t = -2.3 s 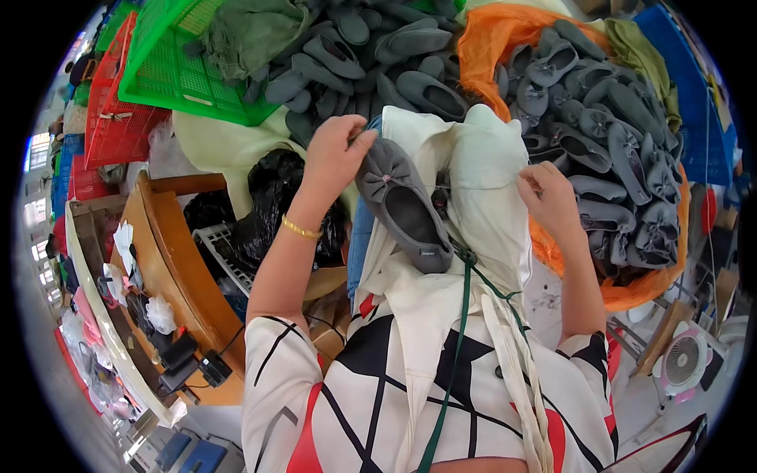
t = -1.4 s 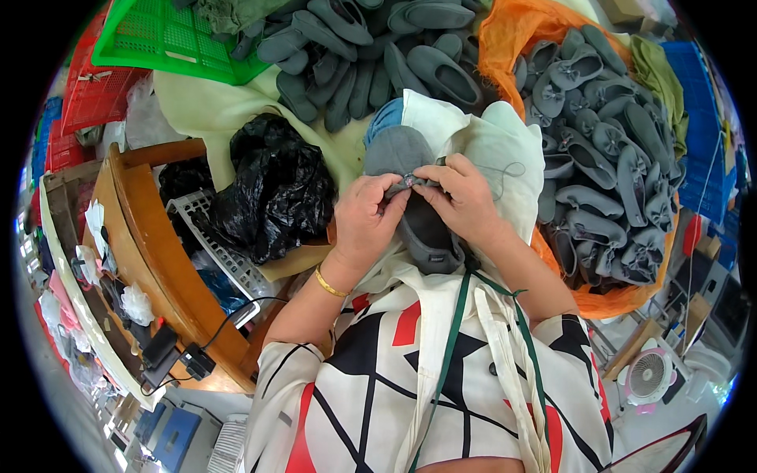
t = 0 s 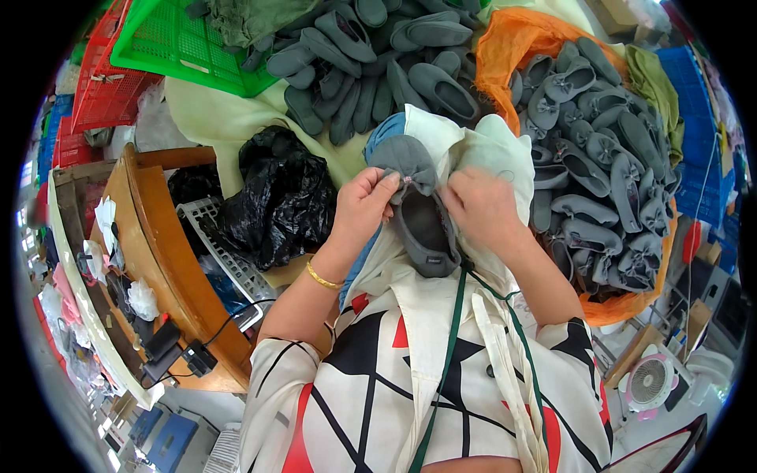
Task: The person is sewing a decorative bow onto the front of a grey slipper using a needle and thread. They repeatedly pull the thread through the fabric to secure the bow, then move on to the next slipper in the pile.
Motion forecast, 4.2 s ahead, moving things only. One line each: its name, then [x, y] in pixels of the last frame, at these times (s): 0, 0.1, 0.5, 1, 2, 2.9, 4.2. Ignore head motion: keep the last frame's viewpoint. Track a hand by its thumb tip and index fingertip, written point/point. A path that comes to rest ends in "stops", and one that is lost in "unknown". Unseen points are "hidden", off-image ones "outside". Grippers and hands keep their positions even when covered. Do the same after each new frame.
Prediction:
needle and thread: [442, 187] [447, 165] [441, 162] [465, 191] [516, 231] [415, 189] [408, 178]
left hand: [396, 178]/[399, 186] [396, 172]/[398, 184] [397, 164]/[393, 183] [393, 161]/[389, 178] [416, 177]/[407, 169] [400, 173]/[397, 172] [395, 166]/[395, 172]
right hand: [445, 190]/[457, 190] [452, 166]/[461, 173] [482, 141]/[476, 161] [504, 171]/[504, 199] [525, 236]/[520, 235] [428, 200]/[425, 196] [419, 190]/[420, 185]

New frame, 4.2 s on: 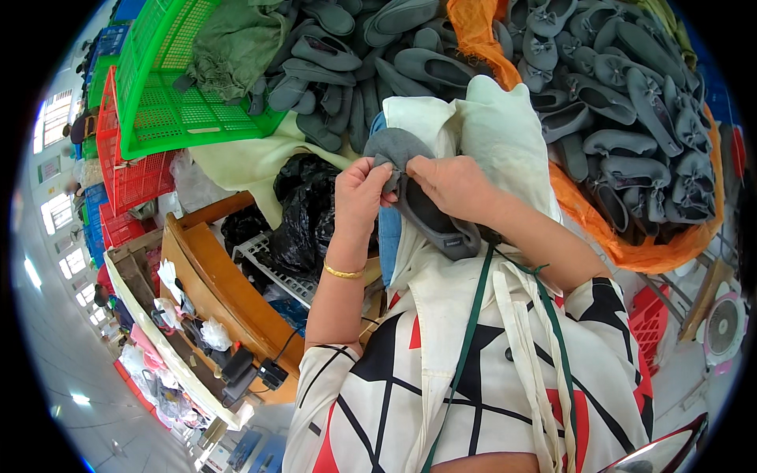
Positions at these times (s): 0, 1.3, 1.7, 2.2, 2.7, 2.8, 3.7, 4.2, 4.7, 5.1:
grey slipper with bow: [423, 203] [426, 206] [424, 199] [427, 196] [419, 196] [422, 193] [421, 216] [431, 197] [453, 230] [452, 236]
needle and thread: [405, 170] [390, 161] [420, 129] [581, 81] [445, 142] [448, 140] [399, 125] [448, 144] [506, 148] [482, 204]
left hand: [387, 163]/[391, 169] [391, 164]/[396, 170] [392, 163]/[393, 172] [391, 159]/[392, 171] [379, 167]/[375, 179] [380, 167]/[369, 173] [397, 174]/[388, 154] [417, 157]/[425, 136] [446, 196]/[457, 172] [470, 193]/[457, 205]
right hand: [419, 178]/[419, 172] [406, 160]/[409, 159] [431, 112]/[426, 121] [599, 82]/[597, 76] [443, 162]/[452, 158] [445, 161]/[455, 158] [410, 120]/[417, 146] [466, 131]/[461, 157] [498, 172]/[498, 172] [494, 204]/[501, 200]

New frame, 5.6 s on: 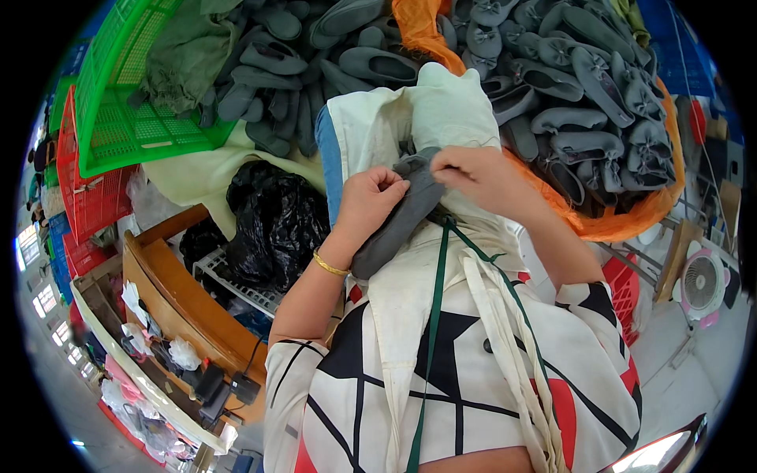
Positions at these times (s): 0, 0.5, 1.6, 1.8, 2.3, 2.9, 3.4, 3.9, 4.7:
needle and thread: [431, 173] [405, 173] [569, 132] [577, 134] [497, 140] [423, 175] [404, 169] [485, 107] [596, 104]
left hand: [407, 185]/[401, 188] [397, 175]/[397, 179] [404, 175]/[382, 185] [403, 175]/[386, 176] [398, 166]/[390, 152] [401, 172]/[403, 180] [395, 171]/[397, 175] [402, 178]/[401, 178] [406, 172]/[399, 172]
right hand: [447, 175]/[443, 168] [417, 173]/[416, 172] [595, 126]/[592, 131] [605, 126]/[603, 132] [511, 136]/[511, 121] [430, 183]/[430, 174] [421, 170]/[419, 168] [504, 88]/[498, 90] [629, 89]/[626, 95]

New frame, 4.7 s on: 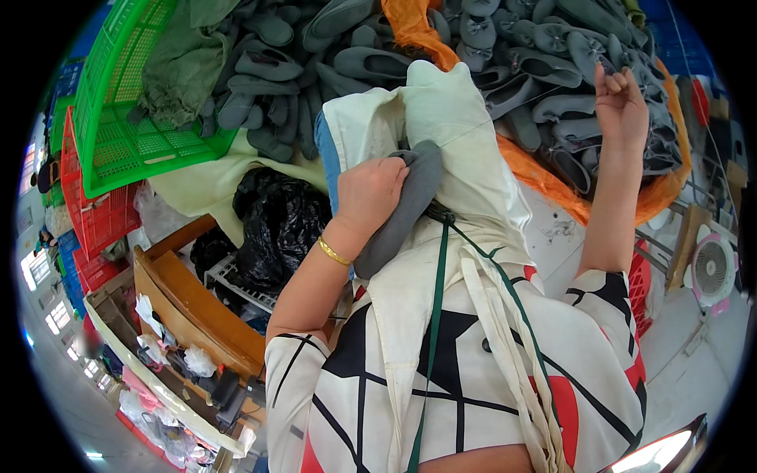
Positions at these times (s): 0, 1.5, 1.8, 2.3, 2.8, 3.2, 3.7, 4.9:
grey slipper with bow: [405, 210] [407, 209] [406, 210] [402, 213] [401, 213] [404, 210] [411, 208] [373, 191]
needle and thread: [595, 90] [453, 123] stops
thread snips on green strap: [439, 213] [441, 213] [437, 182] [414, 162] [414, 166] [444, 189] [432, 212] [432, 212]
left hand: [404, 172]/[398, 173] [398, 161]/[399, 166] [399, 161]/[401, 165] [399, 161]/[401, 165] [398, 161]/[400, 166] [397, 165]/[401, 167] [416, 190]/[417, 191] [422, 210]/[408, 212]
right hand: [627, 72]/[624, 79] [454, 220]/[459, 209] [439, 192]/[446, 176] [419, 172]/[429, 164] [417, 181]/[426, 171] [447, 170]/[449, 161] [541, 117]/[538, 121] [420, 185]/[430, 182]

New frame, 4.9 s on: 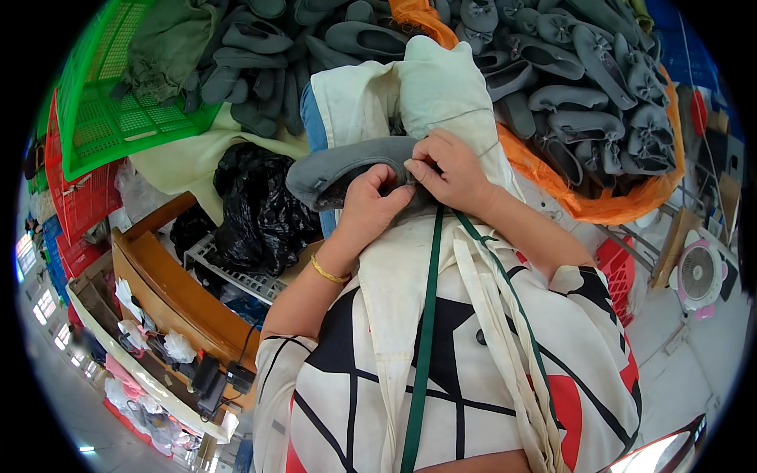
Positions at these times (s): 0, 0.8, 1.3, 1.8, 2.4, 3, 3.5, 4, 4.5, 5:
grey slipper with bow: [361, 168] [421, 83] [600, 190] stops
needle and thread: [459, 117] [459, 117] [459, 117] [471, 156] [492, 154] [726, 240] [605, 286] [366, 317] [439, 207] [464, 226]
small grey fabric bow: hidden hidden hidden hidden hidden [390, 145] [392, 190] [409, 199] [394, 194] [401, 203]
left hand: [411, 191]/[397, 192] [420, 152]/[420, 129] [356, 131]/[357, 121] [352, 135]/[353, 126] [344, 143]/[343, 135] [390, 139]/[378, 135] [375, 200]/[373, 200] [403, 205]/[413, 200] [391, 203]/[400, 201] [387, 209]/[394, 202]
right hand: [412, 164]/[423, 161] [506, 119]/[487, 127] [589, 140]/[575, 135] [470, 124]/[479, 122] [492, 108]/[493, 104] [732, 203]/[731, 197] [409, 189]/[407, 177] [410, 188]/[414, 185] [401, 199]/[401, 186] [411, 201]/[414, 196]

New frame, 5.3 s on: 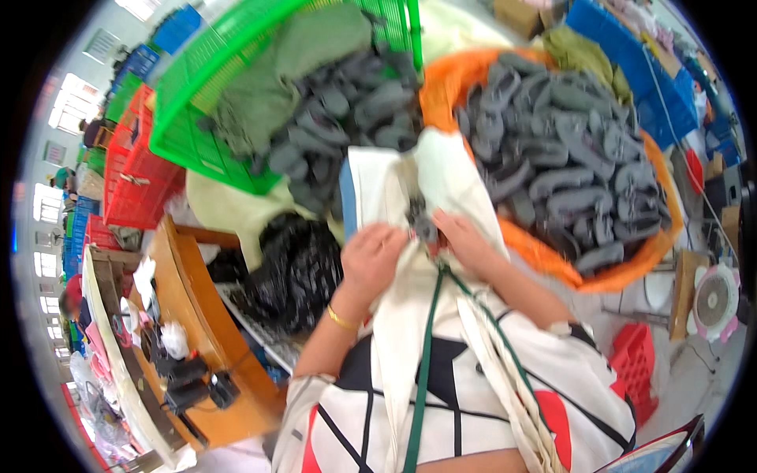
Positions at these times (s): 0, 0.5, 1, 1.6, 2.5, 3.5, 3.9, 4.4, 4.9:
needle and thread: [447, 205] [441, 212] [444, 215] [423, 248] [418, 262] [416, 264] [413, 258] [407, 241] [491, 163]
small grey fabric bow: [425, 233] [410, 243] [419, 254] [418, 260] [419, 273] [420, 277] [409, 270] [403, 254] [403, 232]
left hand: [400, 244]/[404, 238] [410, 252]/[408, 238] [406, 259]/[407, 247] unknown
right hand: [435, 216]/[426, 239] [420, 248]/[419, 237] [437, 240]/[434, 237] [435, 257]/[427, 252] [428, 265]/[425, 268] [431, 268]/[429, 273] [421, 262]/[412, 247] [413, 250]/[417, 247] [540, 149]/[537, 159]

